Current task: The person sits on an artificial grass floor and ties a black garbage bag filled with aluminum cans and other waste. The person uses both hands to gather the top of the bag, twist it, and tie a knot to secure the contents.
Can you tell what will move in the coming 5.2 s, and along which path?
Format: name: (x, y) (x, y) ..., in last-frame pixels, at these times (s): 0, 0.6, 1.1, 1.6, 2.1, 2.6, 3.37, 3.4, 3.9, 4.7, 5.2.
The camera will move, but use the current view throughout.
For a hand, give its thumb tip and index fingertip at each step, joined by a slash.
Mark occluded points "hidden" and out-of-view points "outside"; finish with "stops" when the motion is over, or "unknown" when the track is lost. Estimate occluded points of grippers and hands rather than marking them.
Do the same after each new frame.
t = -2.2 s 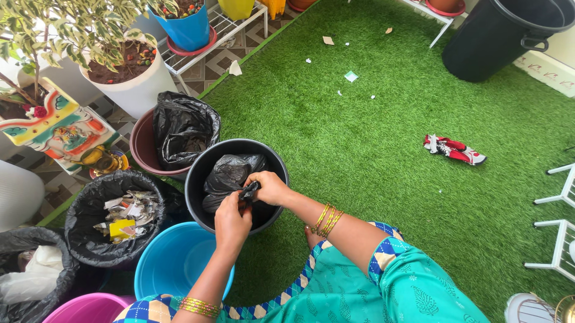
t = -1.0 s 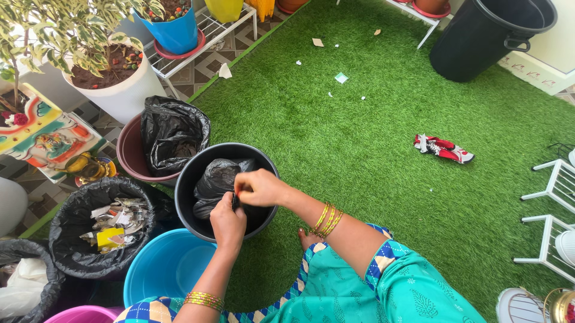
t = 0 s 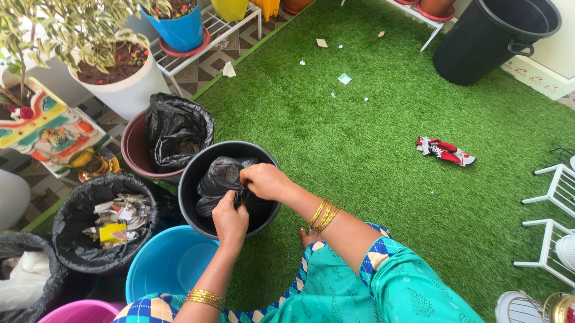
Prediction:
left hand: (240, 200)/(238, 191) (247, 199)/(239, 189) (235, 198)/(231, 189) (247, 190)/(242, 187) (247, 200)/(230, 187) (241, 203)/(243, 191) (234, 190)/(232, 186) (234, 191)/(233, 187) (239, 195)/(240, 191) (232, 193)/(230, 184) (236, 189)/(238, 179)
right hand: (250, 187)/(245, 184) (248, 194)/(244, 190) (251, 176)/(249, 169) (248, 194)/(243, 180) (249, 193)/(244, 181) (246, 202)/(244, 184) (243, 195)/(245, 185) (244, 194)/(245, 185) (246, 188)/(240, 175) (249, 191)/(242, 186) (248, 191)/(242, 185)

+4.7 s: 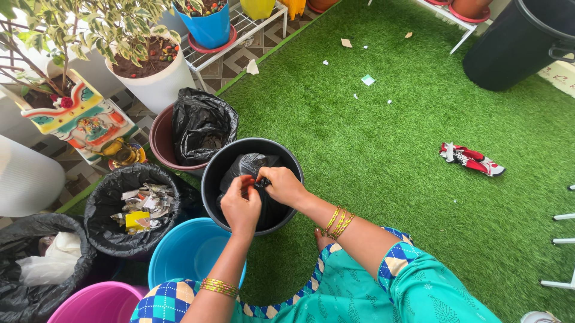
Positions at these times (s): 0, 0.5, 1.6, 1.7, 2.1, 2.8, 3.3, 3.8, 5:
left hand: (250, 185)/(249, 176) (254, 182)/(257, 171) (250, 184)/(248, 178) (249, 182)/(246, 173) (248, 181)/(247, 179) (267, 195)/(257, 172) (259, 192)/(260, 182) (253, 194)/(257, 182) (250, 191)/(252, 172)
right hand: (266, 184)/(260, 179) (266, 185)/(261, 178) (267, 183)/(261, 177) (265, 182)/(261, 177) (263, 182)/(262, 177) (265, 184)/(261, 179) (262, 188)/(260, 185) (265, 197)/(258, 189) (258, 183)/(254, 180)

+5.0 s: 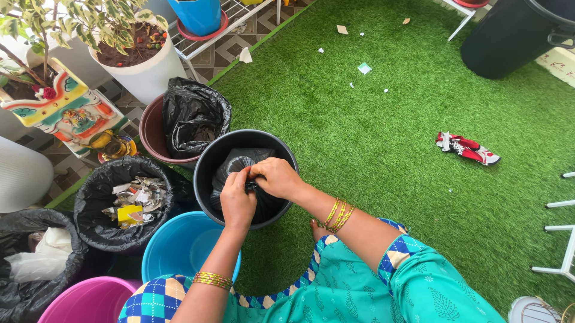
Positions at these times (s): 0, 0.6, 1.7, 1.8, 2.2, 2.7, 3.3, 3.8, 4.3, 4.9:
left hand: (248, 187)/(249, 167) (249, 189)/(251, 174) (252, 183)/(248, 180) (250, 186)/(248, 178) (248, 192)/(238, 166) (237, 188)/(241, 174) (241, 185)/(242, 174) (244, 185)/(244, 180) (247, 184)/(247, 178) (246, 185)/(246, 172)

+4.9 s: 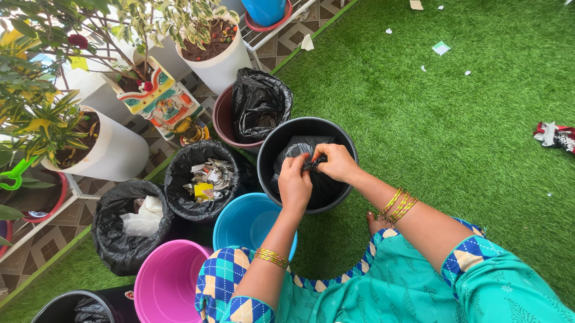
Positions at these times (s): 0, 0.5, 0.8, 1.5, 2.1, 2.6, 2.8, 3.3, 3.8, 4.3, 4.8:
right hand: (317, 168)/(317, 161) (315, 170)/(306, 157) (312, 170)/(305, 157) (313, 164)/(313, 158) (312, 162)/(311, 158) (317, 162)/(317, 157) (316, 161)/(317, 156) (317, 162)/(311, 159) (317, 163)/(311, 163) (314, 160)/(310, 157) (316, 162)/(311, 156)

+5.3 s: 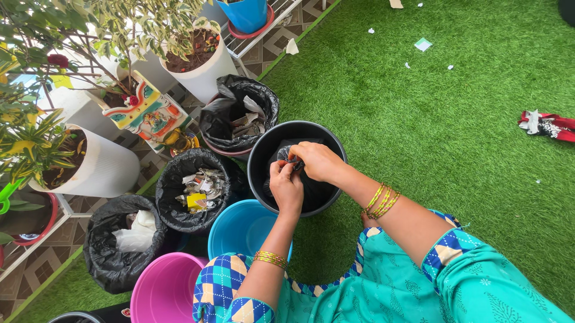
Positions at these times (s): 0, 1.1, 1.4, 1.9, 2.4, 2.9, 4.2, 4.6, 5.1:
right hand: (305, 162)/(294, 158) (303, 170)/(293, 162) (301, 166)/(295, 161) (298, 168)/(295, 162) (298, 166)/(298, 160) (302, 165)/(297, 159) (304, 159)/(305, 156) (303, 163)/(302, 161) (305, 181)/(290, 164)

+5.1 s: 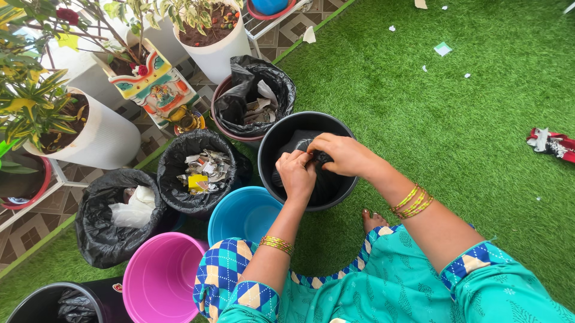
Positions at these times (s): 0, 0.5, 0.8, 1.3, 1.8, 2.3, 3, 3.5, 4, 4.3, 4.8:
left hand: (313, 161)/(312, 157) (314, 160)/(312, 158) (315, 158)/(312, 157) (319, 160)/(313, 154) (316, 159)/(314, 157) (313, 159)/(312, 158) (315, 158)/(312, 154) (307, 164)/(298, 149) (277, 197)/(277, 189) (277, 202)/(276, 194) (316, 166)/(315, 152)
right hand: (324, 169)/(311, 151) (318, 160)/(317, 154) (318, 155)/(319, 151) (319, 150)/(322, 146) (319, 151)/(323, 147) (323, 159)/(313, 149) (317, 152)/(322, 152) (315, 151)/(320, 153) (306, 138)/(309, 138) (307, 136)/(310, 135) (316, 145)/(319, 146)

